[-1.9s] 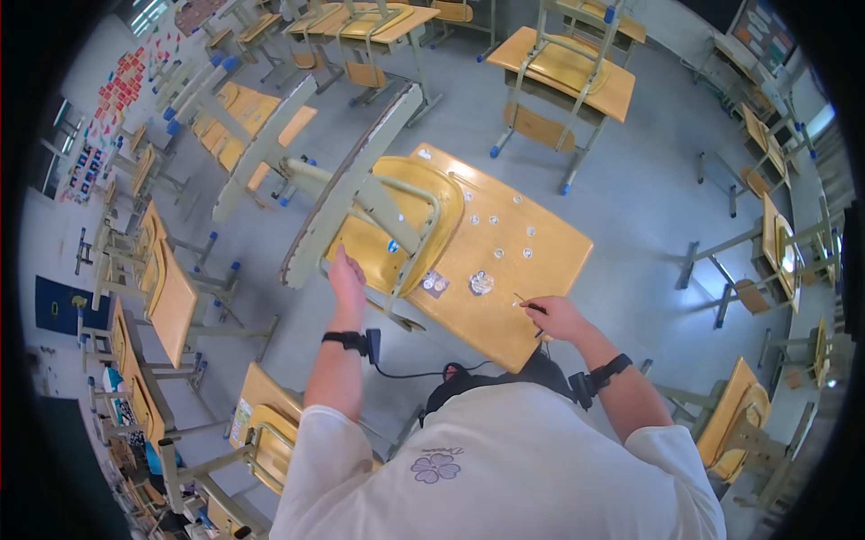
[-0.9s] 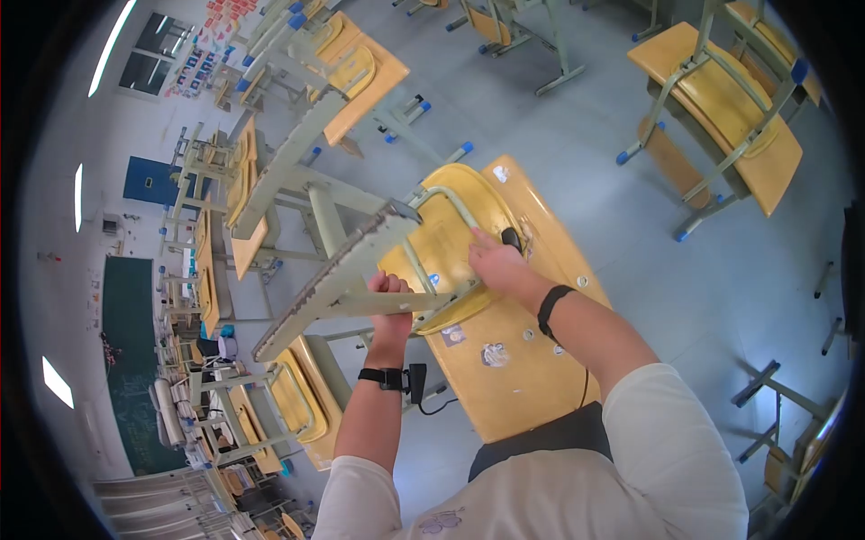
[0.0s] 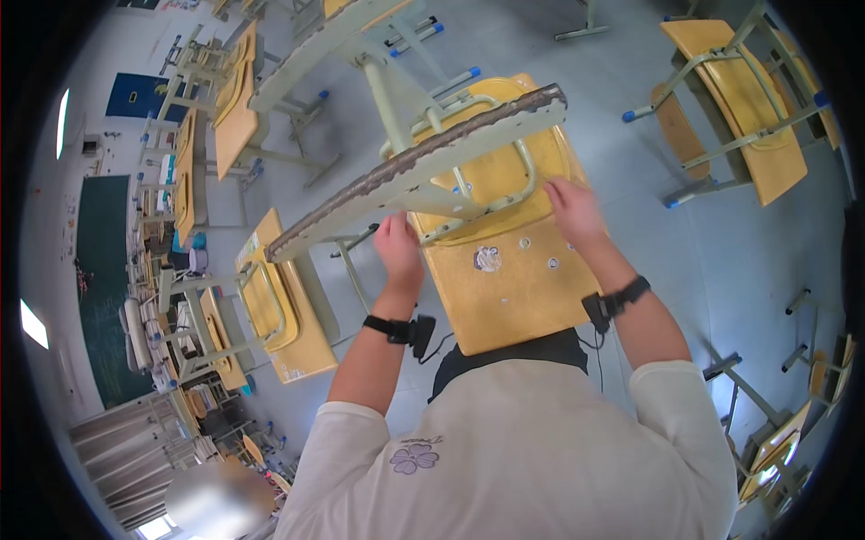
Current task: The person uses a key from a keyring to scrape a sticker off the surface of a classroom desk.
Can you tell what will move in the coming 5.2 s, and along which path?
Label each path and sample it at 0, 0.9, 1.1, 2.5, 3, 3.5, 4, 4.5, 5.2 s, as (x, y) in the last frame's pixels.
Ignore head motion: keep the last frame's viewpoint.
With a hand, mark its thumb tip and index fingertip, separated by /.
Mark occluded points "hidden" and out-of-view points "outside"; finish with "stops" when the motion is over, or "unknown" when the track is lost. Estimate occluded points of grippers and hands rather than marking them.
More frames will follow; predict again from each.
keyring with keys and black-blue fob: (564, 198) (509, 328) (505, 303) (531, 255) (522, 265) (523, 264) (520, 268) (536, 260) (519, 262)
left hand: (401, 207)/(404, 227) (421, 296)/(422, 310) (426, 291)/(431, 305) (423, 270)/(433, 278) stops
right hand: (549, 187)/(552, 183) (501, 313)/(505, 306) (495, 302)/(504, 300) (498, 233)/(513, 239) (491, 246)/(511, 250) (492, 240)/(513, 245) (486, 242)/(508, 248) (503, 242)/(521, 251) (486, 241)/(505, 245)

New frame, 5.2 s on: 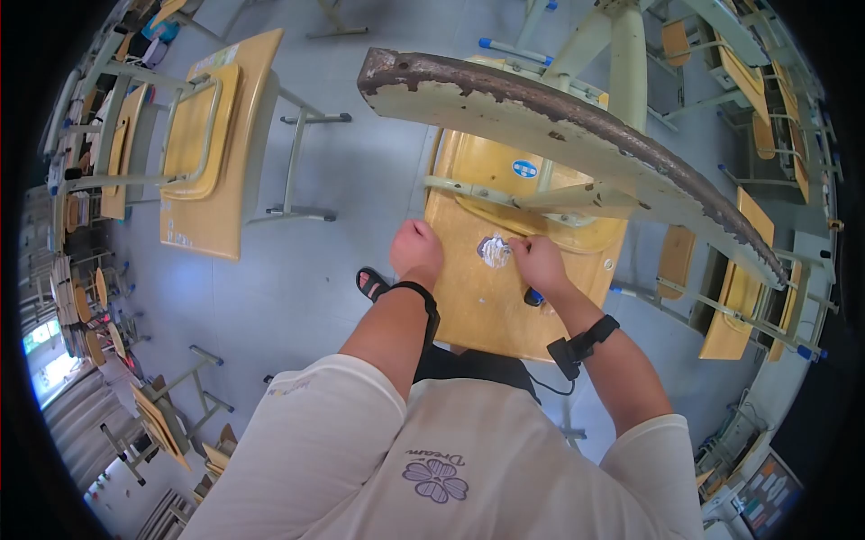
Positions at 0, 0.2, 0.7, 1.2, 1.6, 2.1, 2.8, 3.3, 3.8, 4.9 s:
keyring with keys and black-blue fob: (528, 279) (527, 279) (525, 286) (526, 283) (525, 283) (523, 280) (522, 285) (515, 292) (508, 299) (488, 311)
left hand: (419, 217)/(421, 228) (419, 215)/(420, 227) (421, 218)/(421, 229) (420, 219)/(419, 229) (421, 218)/(420, 228) (420, 217)/(420, 229) (421, 217)/(422, 230) (418, 217)/(419, 229) (417, 217)/(420, 227) (514, 275)/(495, 287)
right hand: (512, 237)/(524, 252) (510, 237)/(521, 252) (508, 235)/(517, 249) (504, 239)/(511, 249) (505, 236)/(513, 248) (504, 235)/(513, 248) (501, 234)/(509, 247) (446, 254)/(456, 264) (503, 256)/(501, 278) (483, 307)/(480, 304)

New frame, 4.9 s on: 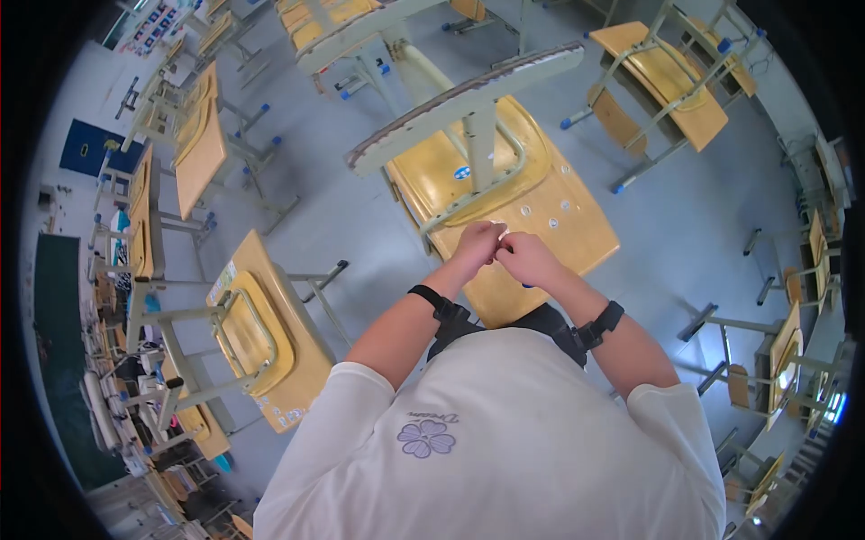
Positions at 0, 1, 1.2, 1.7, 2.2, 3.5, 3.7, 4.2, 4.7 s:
keyring with keys and black-blue fob: (511, 252) (528, 244) (515, 248) (454, 252) (449, 263) (520, 252) (513, 253) (516, 291) (521, 283)
left hand: (504, 221)/(502, 238) (429, 228)/(420, 241) (414, 227)/(404, 241) (439, 240)/(429, 248) (465, 234)/(455, 246) (515, 248)/(492, 258) (515, 253)/(484, 249) (520, 233)/(490, 235) (462, 239)/(441, 246)
right hand: (502, 250)/(502, 253) (487, 249)/(484, 244) (476, 248)/(476, 244) (446, 245)/(455, 242) (445, 265)/(446, 249) (527, 251)/(536, 226) (515, 260)/(517, 236) (508, 260)/(503, 279) (521, 248)/(519, 275)

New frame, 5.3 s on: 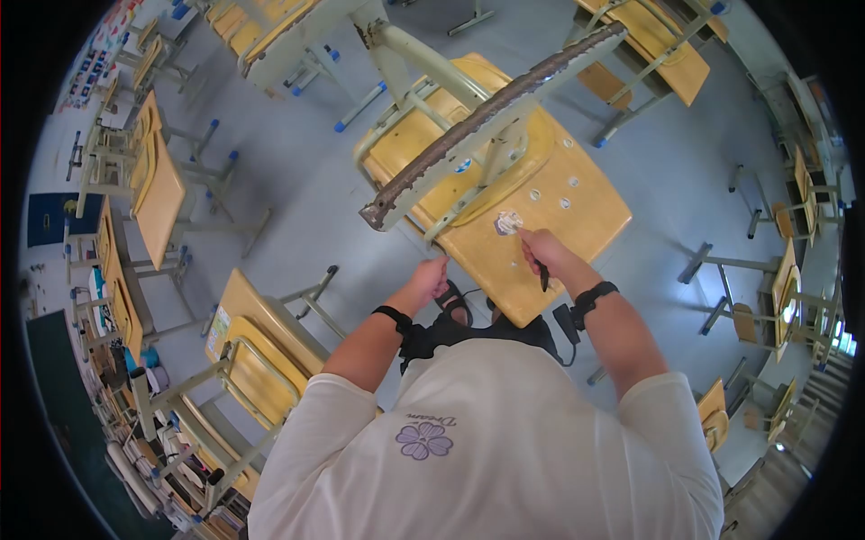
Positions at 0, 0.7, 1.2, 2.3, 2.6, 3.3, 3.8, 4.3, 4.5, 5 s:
keyring with keys and black-blue fob: (539, 265) (545, 267) (544, 260) (553, 247) (550, 251) (546, 250) (546, 246) (558, 246) (545, 243) (543, 241)
left hand: (449, 252)/(439, 267) (434, 236)/(445, 242) (433, 244)/(442, 244) (429, 241)/(439, 246) (430, 242)/(439, 247) (433, 241)/(441, 247) (440, 243)/(440, 248) (445, 237)/(438, 240) (443, 246)/(443, 251) (446, 245)/(442, 250)
right hand: (521, 225)/(530, 247) (520, 228)/(532, 251) (518, 220)/(530, 240) (517, 218)/(536, 235) (516, 222)/(535, 238) (512, 218)/(530, 235) (511, 221)/(530, 236) (514, 218)/(534, 232) (506, 217)/(528, 232) (504, 221)/(525, 234)

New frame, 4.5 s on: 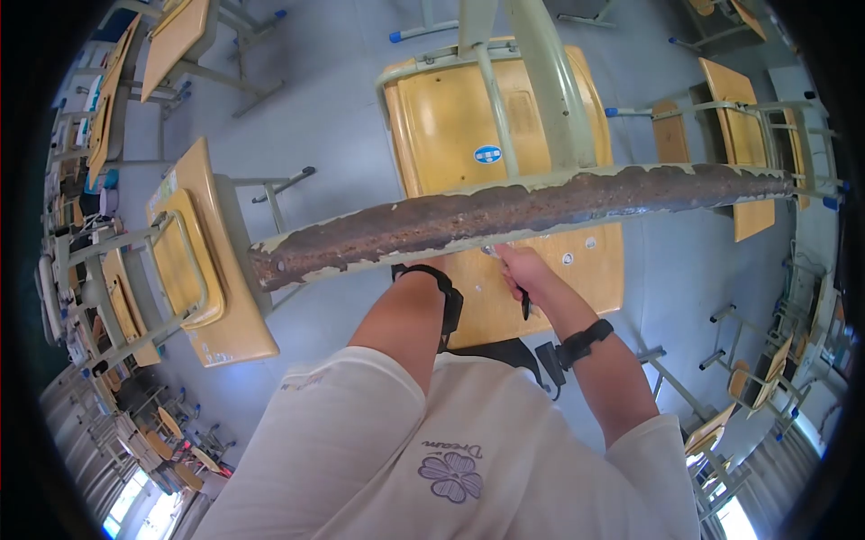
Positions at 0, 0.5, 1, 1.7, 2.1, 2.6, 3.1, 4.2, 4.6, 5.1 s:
keyring with keys and black-blue fob: (523, 293) (523, 289) (524, 295) (511, 286) (512, 295) (507, 291) (513, 270) (536, 257) (523, 257) (525, 253)
right hand: (500, 240)/(514, 270) (496, 241)/(509, 269) (495, 240)/(511, 268) (490, 234)/(501, 264) (488, 235)/(501, 267) (490, 231)/(500, 263) (501, 274)/(516, 278) (522, 248)/(534, 260) (510, 248)/(524, 265) (509, 240)/(525, 258)

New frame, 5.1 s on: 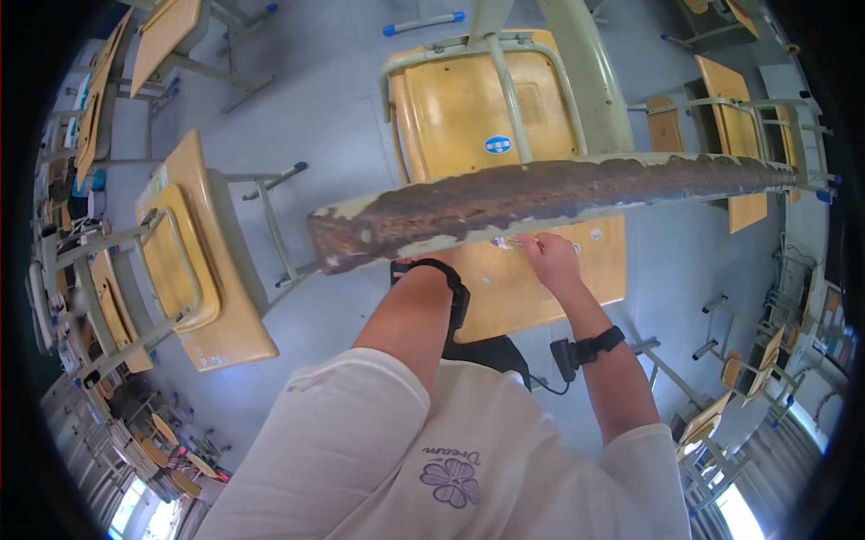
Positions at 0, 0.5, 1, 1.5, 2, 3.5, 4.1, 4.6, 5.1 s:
keyring with keys and black-blue fob: (535, 244) (526, 273) (515, 303) (504, 332) hidden hidden (529, 321) (521, 322) (518, 311)
left hand: (418, 201)/(422, 214) (429, 210)/(427, 211) (415, 203)/(425, 214) (420, 207)/(428, 215) (417, 206)/(425, 213) (414, 207)/(421, 215) (414, 211)/(417, 220) (435, 209)/(426, 216) (418, 204)/(423, 212)
right hand: (519, 232)/(534, 249) (519, 242)/(530, 259) (517, 254)/(520, 272) (508, 264)/(507, 290) (504, 265)/(508, 282) (514, 267)/(517, 277) (507, 254)/(516, 282) stops

